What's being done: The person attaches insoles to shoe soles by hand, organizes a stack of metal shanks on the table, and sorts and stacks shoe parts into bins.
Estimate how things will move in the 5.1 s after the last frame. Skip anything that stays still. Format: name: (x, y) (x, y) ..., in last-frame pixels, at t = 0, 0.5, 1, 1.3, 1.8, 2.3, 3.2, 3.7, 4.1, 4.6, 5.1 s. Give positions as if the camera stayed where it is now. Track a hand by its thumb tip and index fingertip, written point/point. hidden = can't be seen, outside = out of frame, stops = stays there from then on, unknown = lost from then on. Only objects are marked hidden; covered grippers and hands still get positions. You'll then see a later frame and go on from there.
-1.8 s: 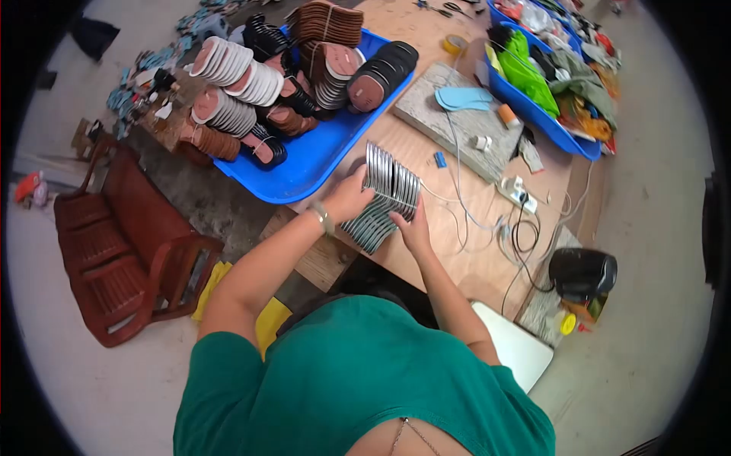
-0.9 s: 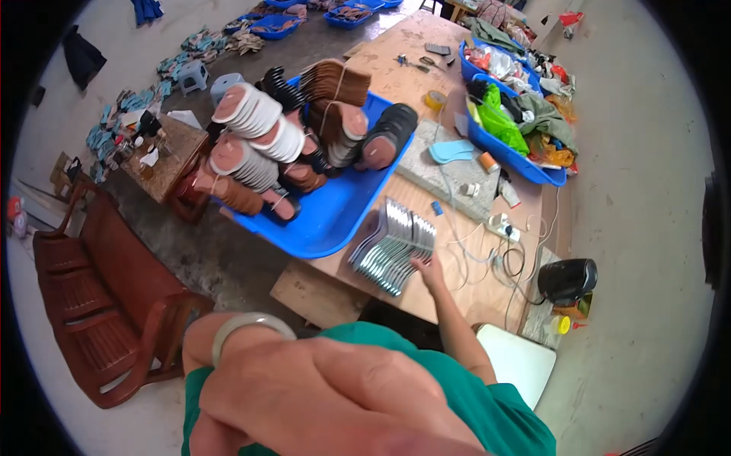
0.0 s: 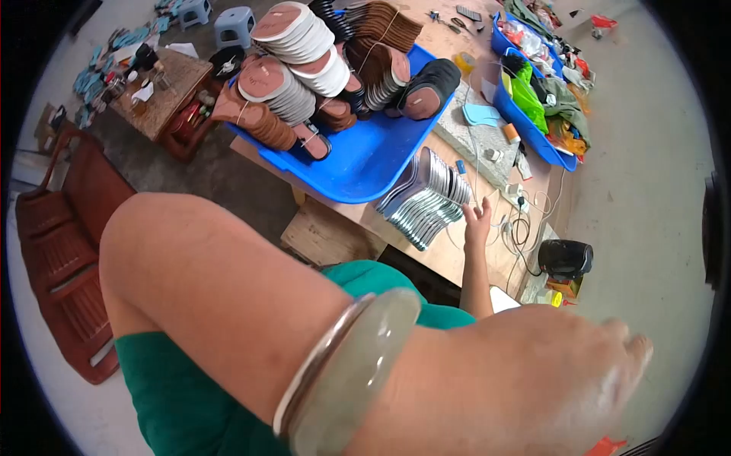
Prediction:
left hand: outside/(591, 450) (509, 428)/(582, 378) (489, 384)/(537, 358) (452, 191)/(480, 184) (391, 177)/(398, 166) (338, 233)/(323, 241) (326, 241)/(332, 231) (341, 241)/(347, 230) (334, 242)/(339, 230) unknown
right hand: (463, 206)/(483, 199) (473, 198)/(486, 186) (437, 187)/(446, 169) (421, 190)/(428, 174) (494, 382)/(526, 347) (509, 355)/(531, 350) (503, 392)/(482, 404) (502, 353)/(478, 366) (422, 367)/(409, 372) (474, 330)/(448, 320) (432, 330)/(405, 306)

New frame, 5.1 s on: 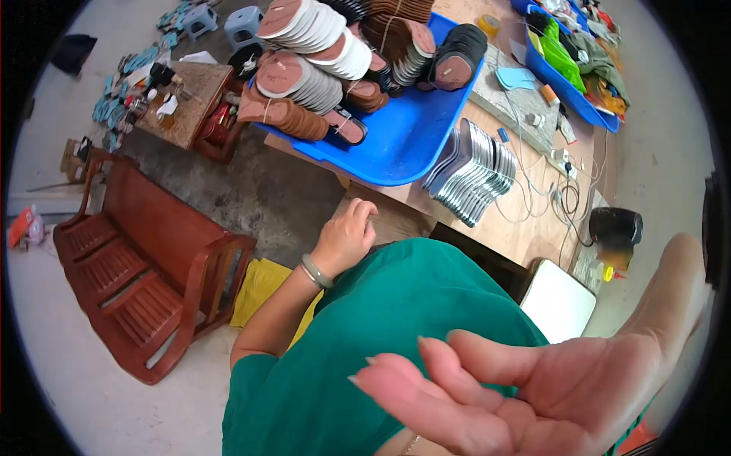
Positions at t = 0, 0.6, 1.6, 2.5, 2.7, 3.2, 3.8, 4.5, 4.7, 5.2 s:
bundle of white-and-silver insoles: (318, 35) (318, 35) (311, 33) (476, 98) (545, 237) (545, 336) (546, 332) (545, 339) stops
thin white tie band: hidden hidden hidden (463, 125) (527, 253) (539, 341) (535, 346) (515, 376) hidden hidden
left hand: (371, 227)/(372, 213) (308, 177)/(306, 162) (270, 40)/(271, 6) (428, 65)/(434, 62) (548, 237)/(550, 199) (549, 335)/(547, 319) (546, 331)/(537, 323) (549, 346)/(556, 311) (553, 344)/(565, 310) (553, 343)/(567, 309)
right hand: (463, 345)/(433, 323) (414, 194)/(388, 172) (351, 57)/(348, 54) (507, 158)/(509, 118) (538, 269)/(535, 246) (540, 355)/(540, 349) (533, 352)/(534, 353) (515, 372)/(517, 372) (500, 385)/(501, 384) (528, 369)/(534, 379)

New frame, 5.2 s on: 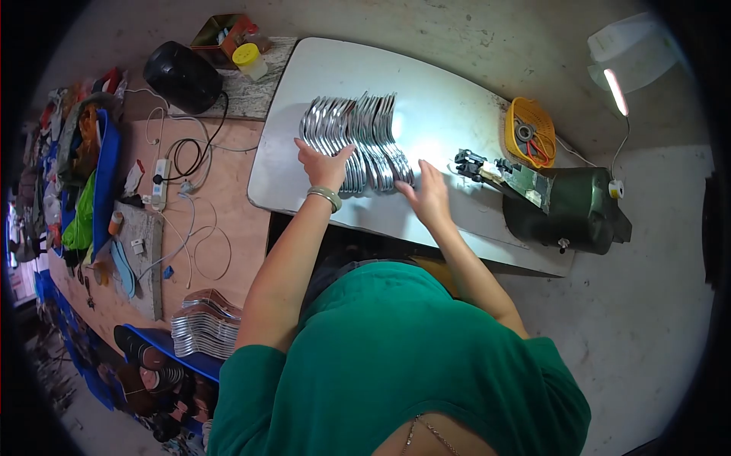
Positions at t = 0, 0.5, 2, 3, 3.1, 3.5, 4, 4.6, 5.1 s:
bundle of white-and-silver insoles: (355, 140) (352, 135) (302, 122) stops
pink insole with silver trim: hidden hidden (409, 170) (460, 167) (465, 170) (474, 198) (480, 182) (485, 165) (473, 158)
small stack of pink insoles: hidden hidden (409, 191) (445, 197) stops
left hand: (353, 148)/(294, 142) (351, 138)/(292, 130) (343, 146)/(321, 121) (445, 162)/(462, 173) (453, 168)/(460, 181) (478, 171)/(470, 170) (489, 172)/(486, 150) (497, 161)/(497, 158) (486, 155)/(484, 153)
right hand: (402, 185)/(422, 160) (359, 153)/(391, 120) (420, 199)/(420, 168) (420, 213)/(450, 194) (424, 214)/(455, 201) (508, 212)/(491, 205) (475, 203)/(460, 209) (489, 184)/(473, 186) (498, 175)/(485, 182)

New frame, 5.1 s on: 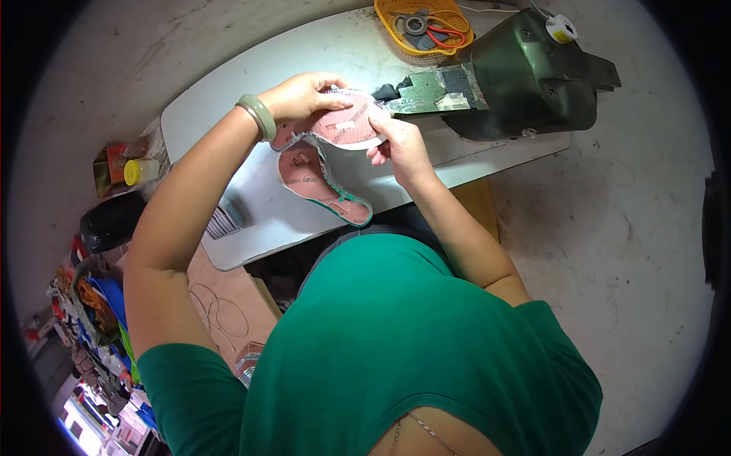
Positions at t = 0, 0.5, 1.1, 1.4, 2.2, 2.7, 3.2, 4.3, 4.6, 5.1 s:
pink insole with silver trim: (333, 121) (328, 129) (355, 150) (359, 140) (343, 137) (275, 195) (263, 232) (264, 244) (253, 248) (244, 199)
left hand: (347, 105)/(350, 100) (340, 103)/(339, 94) (349, 117)/(342, 101) (348, 109)/(331, 101) (323, 98)/(332, 105) (260, 172)/(236, 154) (237, 195)/(264, 181) (236, 217)/(275, 197) (229, 217)/(264, 195) (244, 184)/(230, 181)
right hand: (374, 118)/(367, 134) (364, 121)/(357, 137) (376, 135)/(369, 147) (372, 146)/(362, 154) (352, 139)/(350, 145) (282, 200)/(286, 201) (284, 201)/(274, 212) (280, 206)/(283, 228) (267, 232)/(273, 239) (337, 218)/(339, 172)

